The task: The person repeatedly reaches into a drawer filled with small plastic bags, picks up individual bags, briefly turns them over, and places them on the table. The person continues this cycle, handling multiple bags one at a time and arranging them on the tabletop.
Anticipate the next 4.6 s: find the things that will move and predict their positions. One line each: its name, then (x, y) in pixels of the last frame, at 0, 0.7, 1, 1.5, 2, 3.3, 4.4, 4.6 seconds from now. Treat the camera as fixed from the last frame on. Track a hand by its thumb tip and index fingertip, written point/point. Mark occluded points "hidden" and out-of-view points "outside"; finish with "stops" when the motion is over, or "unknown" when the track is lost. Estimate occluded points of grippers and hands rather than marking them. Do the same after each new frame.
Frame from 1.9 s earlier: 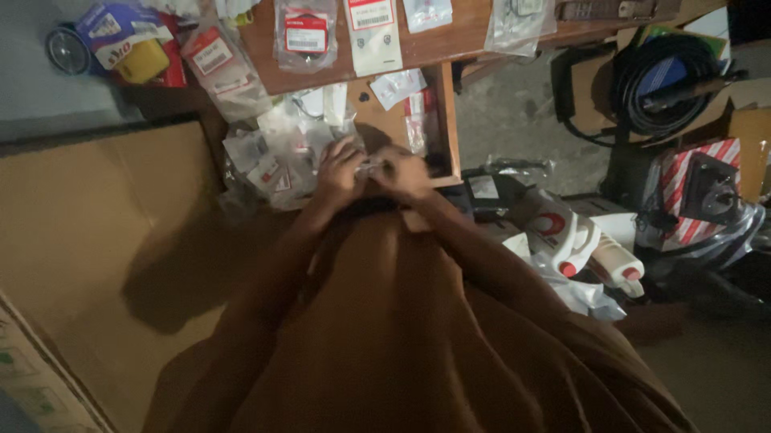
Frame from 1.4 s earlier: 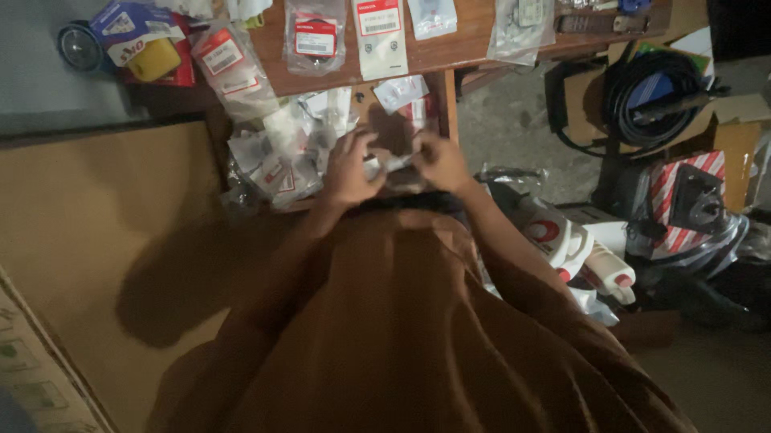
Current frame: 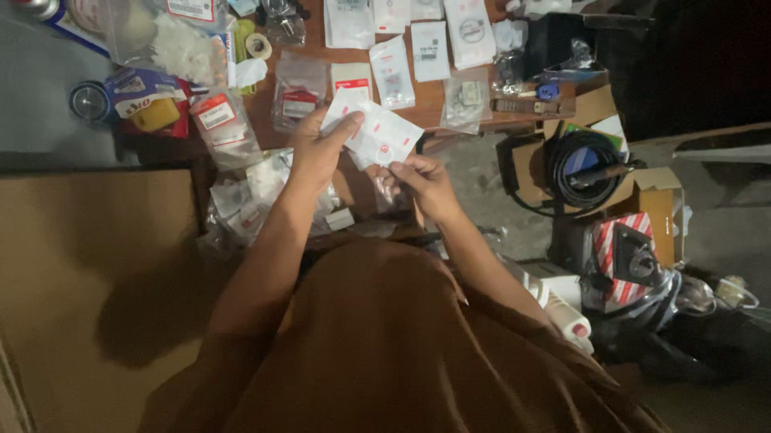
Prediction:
white paper parts packet: (376, 130) (372, 129) (379, 112) (404, 97) (382, 72) (399, 109) outside outside
left hand: (358, 121)/(359, 114) (360, 120)/(363, 114) (354, 94)/(366, 91) (350, 99)/(374, 77) (362, 65)/(346, 55) (391, 150)/(397, 144) (337, 192)/(340, 186) (328, 211)/(332, 207)
right hand: (396, 168)/(389, 170) (407, 154)/(402, 141) (408, 136)/(401, 122) (457, 139)/(458, 128) (427, 139)/(426, 115) (417, 65)/(424, 56) outside outside

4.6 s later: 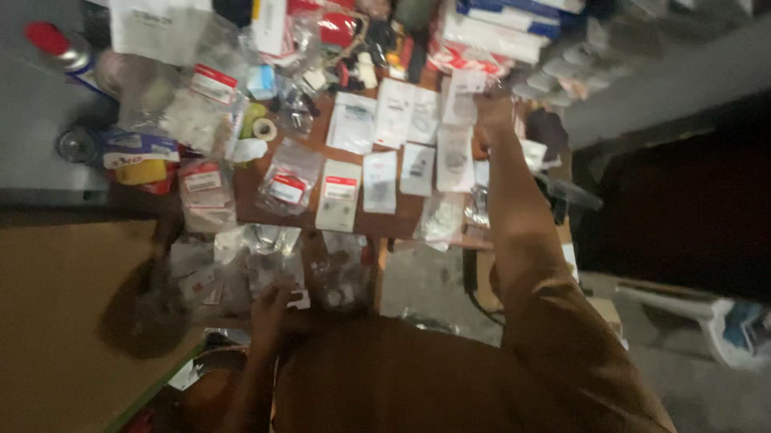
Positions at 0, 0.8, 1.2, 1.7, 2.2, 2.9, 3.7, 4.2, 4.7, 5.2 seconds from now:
clear bag with red label and whitish part: hidden hidden hidden (315, 274) (306, 272) (341, 283) (344, 274) (334, 276) (344, 276) (361, 278)
clear bag with yellow part: hidden hidden hidden (233, 229) (233, 229) (233, 229) (233, 229) (233, 229) (286, 232) (321, 243)
left hand: (288, 287)/(293, 283) (260, 266)/(250, 265) (256, 259)/(223, 247) (315, 299)/(317, 292) (292, 256)/(295, 256) (294, 285)/(290, 264) (301, 260)/(297, 254) (272, 285)/(256, 274) (287, 273)/(287, 247) (290, 280)/(281, 254)
right hand: (470, 97)/(476, 87) (457, 109)/(480, 87) (322, 321)/(322, 298) (346, 296)/(350, 284) (312, 295)/(322, 260) (351, 308)/(356, 292) (358, 296)/(369, 272) (340, 281)/(340, 280) (352, 281)/(355, 282) (365, 284)/(367, 278)

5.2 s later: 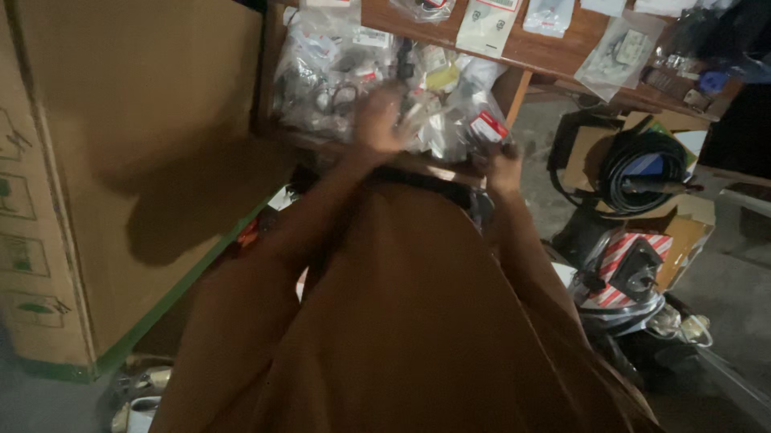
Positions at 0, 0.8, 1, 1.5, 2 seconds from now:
clear bag with red label and whitish part: (477, 126) (448, 124) stops
clear bag with metal ring: hidden (371, 95) (421, 95) (364, 121) (365, 111)
left hand: (407, 114)/(402, 79) (365, 93)/(361, 87) (404, 96)/(406, 87) (352, 121)/(351, 107) (346, 109)/(355, 113)
right hand: (485, 133)/(484, 127) (446, 130)/(452, 114) (450, 107)/(442, 94) (399, 136)/(399, 123) (392, 122)/(407, 93)

